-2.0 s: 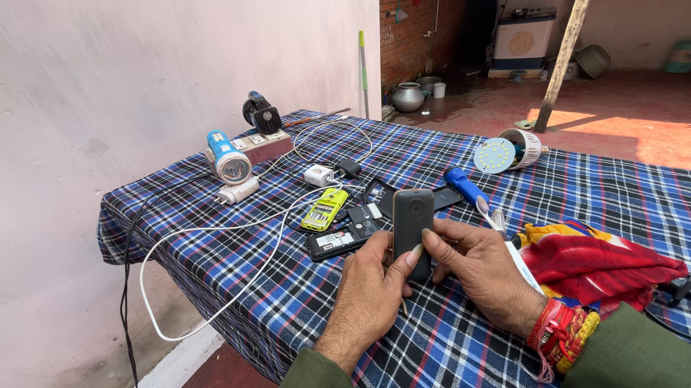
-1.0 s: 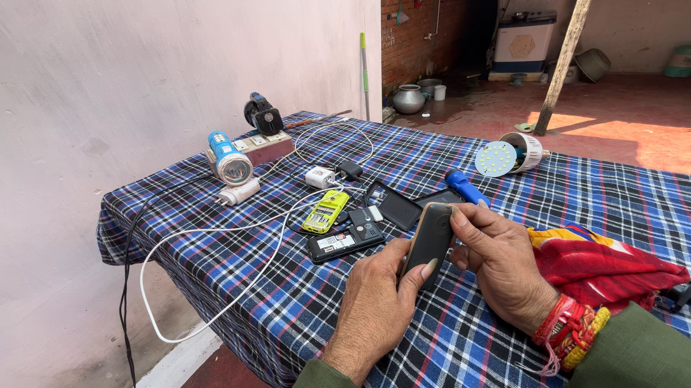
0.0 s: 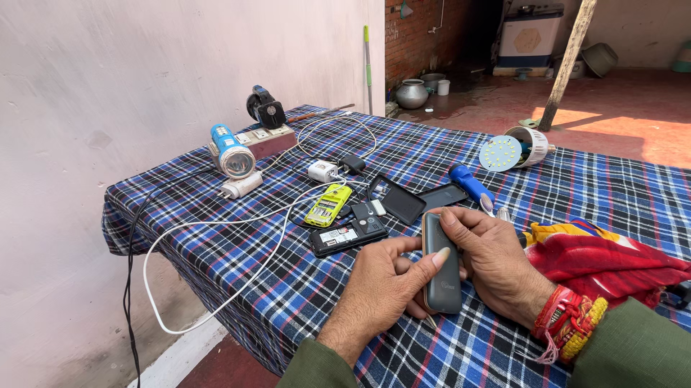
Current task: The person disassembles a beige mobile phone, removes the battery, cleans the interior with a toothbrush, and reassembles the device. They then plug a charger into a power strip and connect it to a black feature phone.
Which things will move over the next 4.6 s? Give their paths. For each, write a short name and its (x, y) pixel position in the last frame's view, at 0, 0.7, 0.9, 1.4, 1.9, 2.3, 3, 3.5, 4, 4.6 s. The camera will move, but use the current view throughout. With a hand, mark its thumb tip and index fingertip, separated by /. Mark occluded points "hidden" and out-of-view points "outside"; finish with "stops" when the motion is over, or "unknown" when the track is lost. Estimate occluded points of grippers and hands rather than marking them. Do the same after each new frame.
black feature phone with beige rim: (442, 262) (449, 279) (445, 275) (451, 253) (451, 246) (436, 251) (422, 230) (420, 254) (411, 254) (299, 261)
left hand: (438, 257)/(425, 248) (458, 268)/(436, 290) (450, 264)/(431, 286) (445, 265)/(438, 275) (454, 269)/(442, 268) (432, 268)/(429, 271) (424, 236)/(427, 238) (431, 253)/(436, 259) (425, 251)/(421, 235) (312, 242)/(301, 246)
right hand: (450, 213)/(430, 218) (442, 225)/(432, 232) (442, 226)/(432, 232) (460, 208)/(451, 223) (472, 203)/(456, 217) (456, 208)/(439, 223) (429, 200)/(420, 208) (435, 219)/(414, 230) (425, 231)/(413, 231) (370, 160)/(377, 156)

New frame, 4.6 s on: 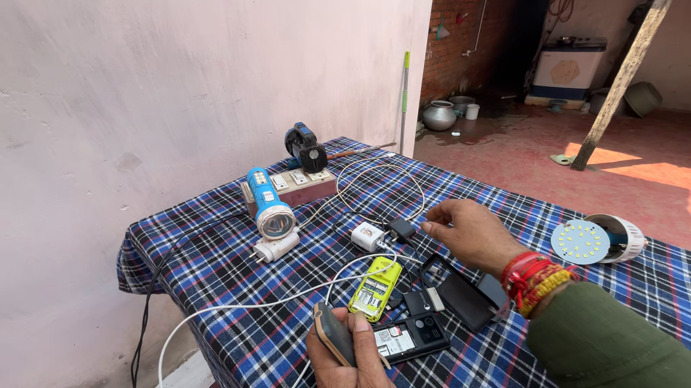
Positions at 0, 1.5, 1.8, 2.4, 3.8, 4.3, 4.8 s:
black feature phone with beige rim: (335, 336) (347, 274) (358, 257) (387, 258) (387, 274) (375, 254) (367, 240)
black charger with cable: (402, 228) (674, 41) (686, 12) (454, 129) (326, 224) (321, 214) (332, 208)
left hand: (352, 316)/(336, 314) (370, 288)/(352, 279) (376, 266)/(357, 255) (395, 267)/(376, 250) (401, 265)/(370, 249) (400, 255)/(381, 254) (364, 249)/(347, 225)
right hand: (425, 226)/(431, 218) (673, 24)/(677, 46) outside/(666, 35) (438, 141)/(448, 122) (330, 217)/(329, 214) (319, 214)/(323, 213) (337, 207)/(342, 199)

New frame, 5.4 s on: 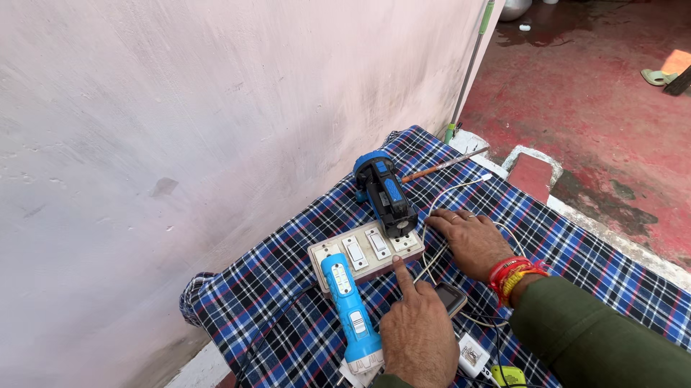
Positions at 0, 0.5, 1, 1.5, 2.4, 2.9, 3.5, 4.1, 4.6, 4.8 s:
black feature phone with beige rim: (449, 301) hidden hidden hidden (461, 324) (460, 325) (444, 306) (442, 300) (469, 308) (466, 305)
black charger with cable: hidden hidden hidden hidden hidden hidden hidden hidden (456, 229) (435, 217)
black and blue handled flashlight: (385, 193) (384, 187) (394, 184) (397, 173) (446, 180) (443, 183) (448, 177) stops
left hand: (433, 324)/(412, 301) (439, 319)/(408, 300) (450, 323)/(417, 301) (444, 327)/(415, 314) (444, 328)/(417, 324) (442, 343)/(416, 323) (432, 341)/(410, 313) (430, 331)/(414, 312) (461, 348)/(428, 312) (455, 346)/(425, 309)
right hand: (459, 244)/(427, 219) (399, 223)/(422, 181) (390, 220)/(428, 194) (394, 211)/(429, 191) (453, 197)/(454, 212) (451, 210)/(467, 223) (475, 222)/(493, 217) (433, 338)/(440, 305) (450, 242)/(453, 219) (433, 229)/(424, 207)

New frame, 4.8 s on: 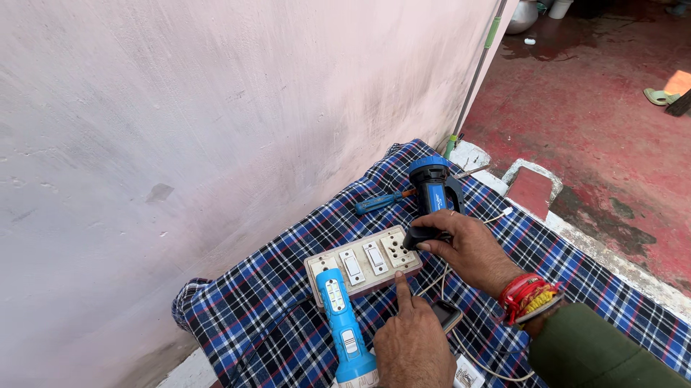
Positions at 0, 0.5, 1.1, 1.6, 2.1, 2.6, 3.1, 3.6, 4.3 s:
black charger with cable: (423, 236) (405, 236) (403, 246) (408, 243) (403, 248) (403, 252) stops
left hand: (434, 353)/(409, 317) (434, 347)/(405, 310) (432, 341)/(402, 310) (431, 349)/(401, 311) (432, 347)/(400, 313) (428, 349)/(398, 312) (422, 350)/(400, 316) (422, 348)/(401, 314) (419, 340)/(401, 321)
right hand: (420, 248)/(413, 225) (408, 249)/(399, 231) (408, 252)/(394, 234) (413, 252)/(402, 233) (409, 257)/(399, 240) (408, 261)/(397, 241) (420, 266)/(401, 238) (433, 281)/(409, 236) outside

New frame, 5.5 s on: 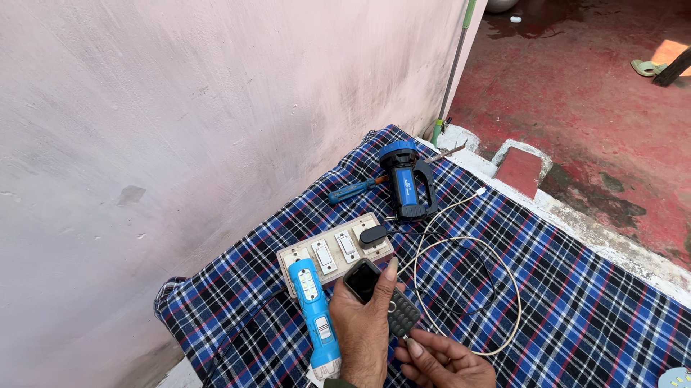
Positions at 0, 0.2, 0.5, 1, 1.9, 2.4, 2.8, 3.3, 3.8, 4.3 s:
black feature phone with beige rim: (382, 299) (379, 304) (385, 301) (399, 304) (398, 301) (401, 300) (400, 300) (400, 299) (393, 308) (275, 343)
left hand: (390, 268)/(379, 270) (388, 267)/(381, 270) (390, 265)/(384, 265) (409, 275)/(410, 279) (403, 270)/(410, 278) (402, 272)/(409, 276) (398, 272)/(406, 278) (396, 280)/(397, 280) (384, 292)/(391, 295) (261, 331)/(274, 330)
right hand: (421, 340)/(417, 335) (412, 341)/(407, 335) (426, 348)/(417, 340) (428, 356)/(420, 346) (424, 356)/(422, 341) (427, 355)/(426, 342) (432, 350)/(428, 340) (428, 353)/(427, 338) (425, 361)/(433, 333) (313, 377)/(302, 370)

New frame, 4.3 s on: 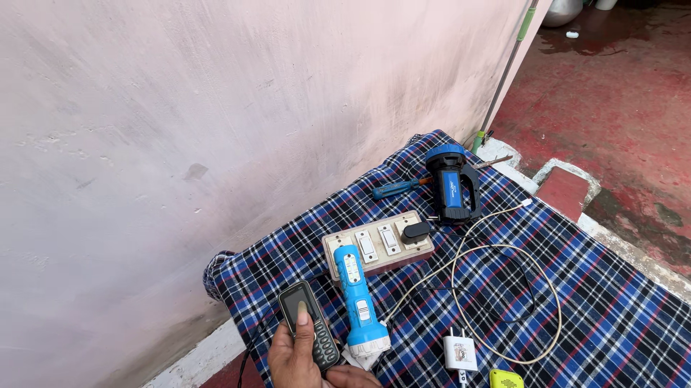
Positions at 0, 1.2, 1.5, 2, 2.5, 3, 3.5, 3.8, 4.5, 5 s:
black feature phone with beige rim: (310, 325) (326, 307) (326, 311) (339, 308) (344, 306) (344, 321) (344, 317) (442, 284) (548, 247) (551, 238)
left hand: (302, 311)/(312, 312) (320, 330)/(317, 330) (319, 332)/(316, 332) (332, 335)/(329, 343) (338, 334)/(331, 339) (344, 331)/(336, 349) (343, 330)/(336, 334) (437, 308)/(432, 310) (542, 259)/(530, 266) (544, 249)/(527, 259)
right hand: (342, 365)/(330, 357) (327, 356)/(339, 349) (323, 363)/(339, 346) (342, 366)/(365, 360) (348, 362)/(361, 356) (352, 383)/(364, 379) (339, 368)/(349, 355) (433, 367)/(450, 361) (534, 290)/(542, 291) (536, 273)/(543, 275)

